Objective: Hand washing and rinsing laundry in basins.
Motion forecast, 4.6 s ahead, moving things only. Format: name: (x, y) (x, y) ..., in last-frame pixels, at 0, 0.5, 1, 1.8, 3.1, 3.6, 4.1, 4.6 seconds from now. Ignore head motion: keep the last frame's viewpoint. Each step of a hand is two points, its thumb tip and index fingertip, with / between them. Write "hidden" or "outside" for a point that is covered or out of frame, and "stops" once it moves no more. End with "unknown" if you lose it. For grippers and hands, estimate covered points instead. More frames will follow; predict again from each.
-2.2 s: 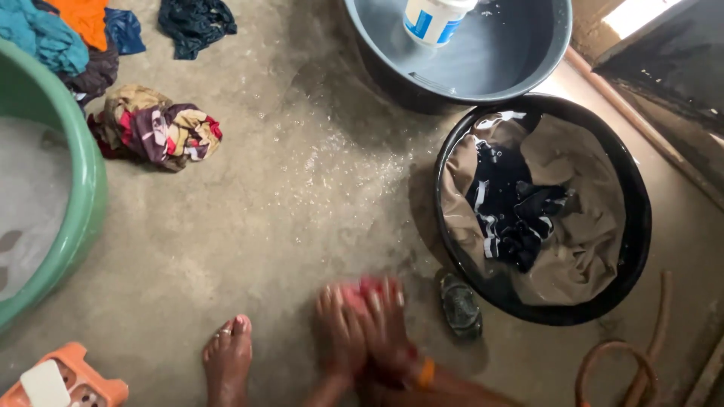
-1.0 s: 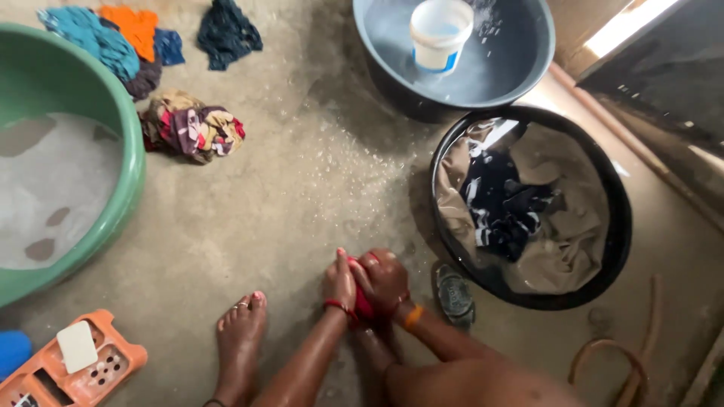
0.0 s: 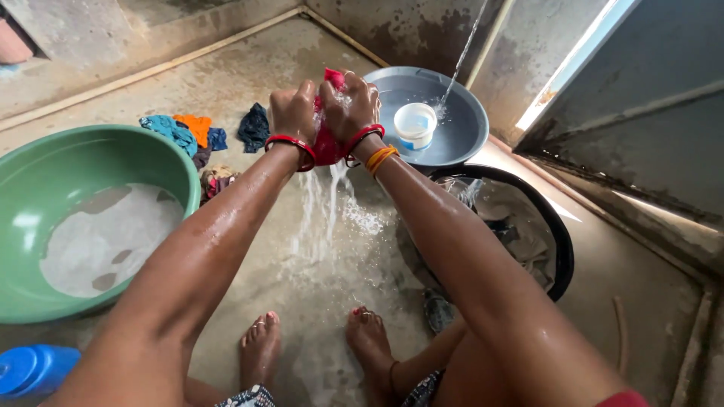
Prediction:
red garment: (328, 122) (330, 123) (320, 49) (373, 116) (462, 210) (450, 216) (449, 216) (470, 216)
maroon and beige patterned cloth: (217, 181) (217, 181) (217, 181) (217, 181) (217, 181) (217, 181) (218, 205) (391, 212)
left hand: (309, 82)/(314, 108) (330, 79)/(320, 102) (303, 25)/(309, 29) (382, 71)/(371, 90) (467, 232)/(466, 218) (444, 223)/(445, 214) (235, 201)/(230, 198) (380, 184)/(383, 183)
right hand: (323, 83)/(331, 82) (334, 81)/(337, 95) (323, 23)/(335, 16) (387, 76)/(375, 86) (470, 237)/(479, 225) (465, 222)/(466, 222) (419, 195)/(418, 183) (432, 215)/(434, 194)

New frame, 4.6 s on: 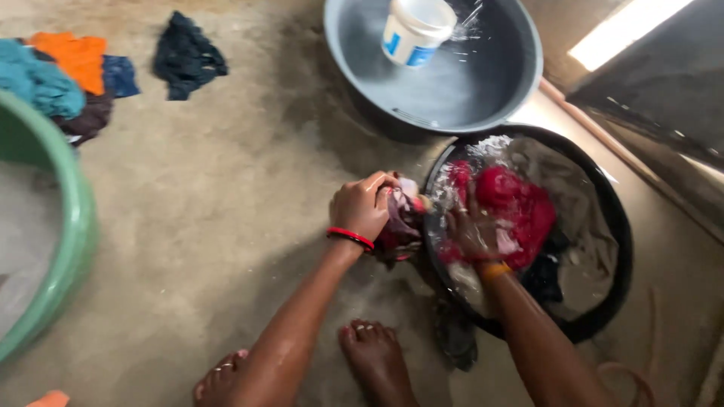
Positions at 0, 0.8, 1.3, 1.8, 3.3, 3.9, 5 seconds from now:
maroon and beige patterned cloth: (398, 217) (382, 230) (388, 239) (360, 227) (348, 233) (344, 283) (361, 328)
left hand: (386, 186)/(390, 183) (472, 234)/(462, 209) (388, 223)/(382, 222) (336, 194)/(335, 192) (327, 235)/(332, 224) (339, 250)/(333, 244) (359, 301)/(353, 289)
right hand: (453, 213)/(458, 183) (464, 211)/(468, 204) (442, 208)/(433, 209) (472, 203)/(470, 200) (358, 230)/(356, 223) (355, 279)/(355, 257) (353, 301)/(354, 279)

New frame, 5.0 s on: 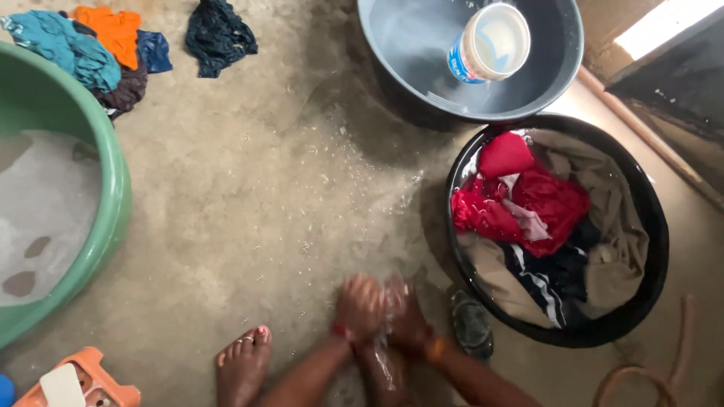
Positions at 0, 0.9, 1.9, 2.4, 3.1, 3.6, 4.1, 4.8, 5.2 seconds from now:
maroon and beige patterned cloth: (381, 317) hidden (376, 248) (510, 217) hidden hidden hidden hidden hidden
small dark navy cloth: (218, 37) (218, 37) (218, 37) (218, 37) (218, 37) (218, 37) outside (263, 121) (340, 210)
teal cloth: (66, 49) (66, 49) (66, 49) (66, 49) (66, 49) (66, 49) outside (139, 163) (222, 222)
orange garment: (112, 32) (112, 32) (112, 32) (112, 32) (112, 32) (112, 32) (112, 32) (210, 109) (271, 167)
blue garment with pale panel: (154, 51) (154, 51) (154, 51) (154, 51) (154, 51) (154, 51) (154, 51) (145, 179) (194, 226)
left hand: (380, 290)/(375, 277) (367, 287)/(359, 255) (371, 204)/(371, 220) (480, 241)/(491, 198) (484, 217)/(483, 202) (253, 123)/(240, 111) (72, 69)/outside (224, 201)/(198, 163) (279, 244)/(268, 206)
right hand: (375, 290)/(377, 267) (370, 283)/(373, 259) (384, 216)/(384, 217) (462, 253)/(483, 221) (496, 238)/(493, 197) (343, 164)/(335, 150) (164, 71)/(120, 15) (256, 173)/(241, 133) (342, 212)/(338, 189)

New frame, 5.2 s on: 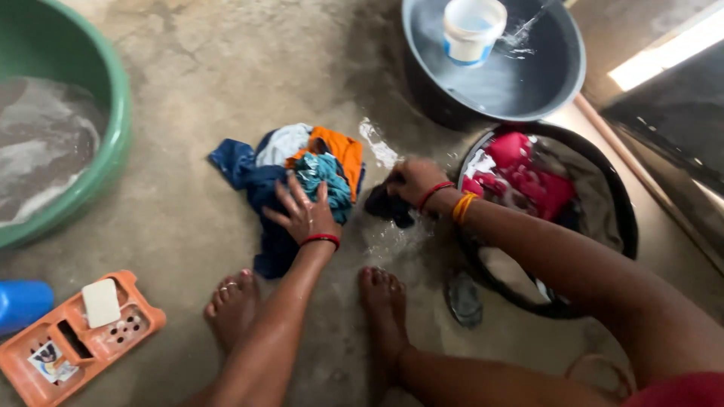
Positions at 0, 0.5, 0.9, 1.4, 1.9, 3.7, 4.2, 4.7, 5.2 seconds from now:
small dark navy cloth: (390, 201) (406, 236) (420, 239) (446, 207) (460, 207) (423, 207) (402, 233) (404, 268) hidden
teal cloth: (321, 181) (295, 141) (320, 154) stops
orange garment: (337, 153) (335, 122) (348, 128) stops
blue garment with pale panel: (262, 192) (265, 173) (286, 186) stops
left hand: (334, 222)/(331, 185) (352, 188)/(359, 159) (409, 199)/(406, 219) (442, 218)/(442, 225) (444, 212)/(445, 200) (410, 241)/(404, 208) (393, 250)/(385, 237) (415, 240)/(409, 217) (410, 247)/(404, 221)
right hand: (395, 202)/(392, 182) (513, 215)/(506, 212) (527, 215)/(518, 215) (502, 216)/(485, 210) (472, 216)/(479, 190) (411, 254)/(423, 227) (420, 261)/(422, 236) (411, 242)/(417, 224) (409, 259)/(409, 238)

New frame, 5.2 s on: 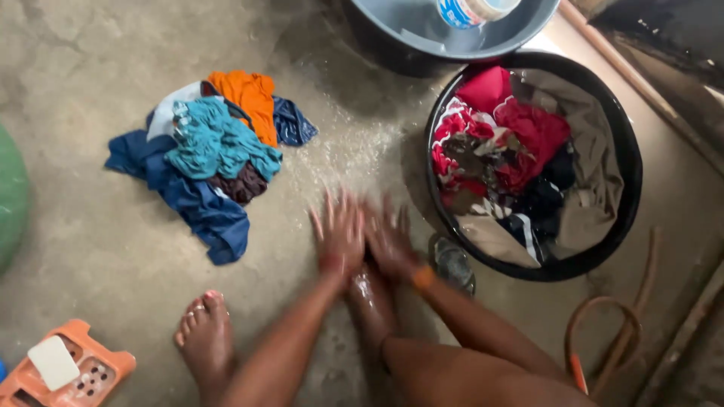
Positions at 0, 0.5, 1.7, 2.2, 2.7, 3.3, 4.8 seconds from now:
small dark navy cloth: hidden hidden (345, 233) (443, 181) hidden hidden hidden
teal cloth: (221, 141) (221, 141) (221, 141) (221, 141) (221, 141) (221, 141) (485, 150)
left hand: (363, 222)/(353, 195) (368, 250)/(360, 223) (343, 216)/(358, 222) (426, 171)/(426, 165) (460, 163)/(461, 144) (452, 173)/(453, 166) (464, 176)/(463, 160)
right hand: (367, 234)/(365, 209) (371, 257)/(370, 227) (342, 234)/(344, 222) (443, 185)/(444, 176) (489, 179)/(498, 163) (476, 154)/(486, 147) (471, 174)/(483, 150)

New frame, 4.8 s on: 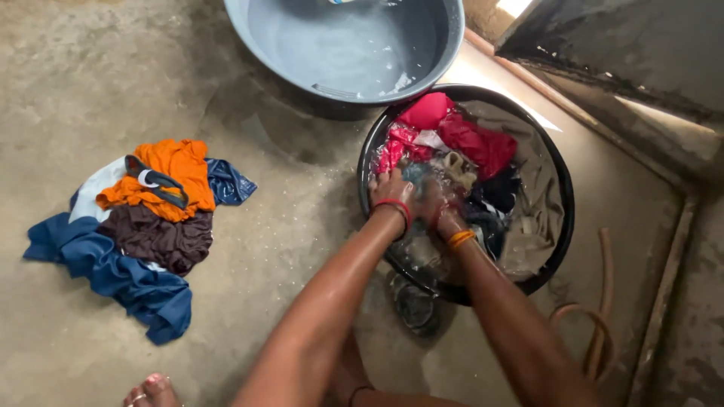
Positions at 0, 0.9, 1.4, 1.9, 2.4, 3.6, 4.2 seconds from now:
teal cloth: (416, 183) (299, 277) (315, 300) (314, 306) (316, 245) (404, 179) (404, 179)
orange garment: (167, 179) (167, 179) (167, 179) (167, 179) (167, 179) (258, 182) (367, 226)
dark brown garment: (162, 237) (162, 237) (162, 237) (162, 237) (162, 237) (199, 220) (249, 227)
left hand: (406, 207)/(404, 192) (292, 245)/(273, 226) (302, 260)/(280, 239) (302, 296)/(298, 276) (318, 220)/(315, 218) (278, 206)/(269, 193) (338, 194)/(337, 191)
right hand: (414, 204)/(421, 180) (301, 259)/(301, 234) (313, 275)/(310, 245) (304, 309)/(305, 287) (316, 225)/(320, 227) (310, 181)/(309, 166) (426, 200)/(411, 177)

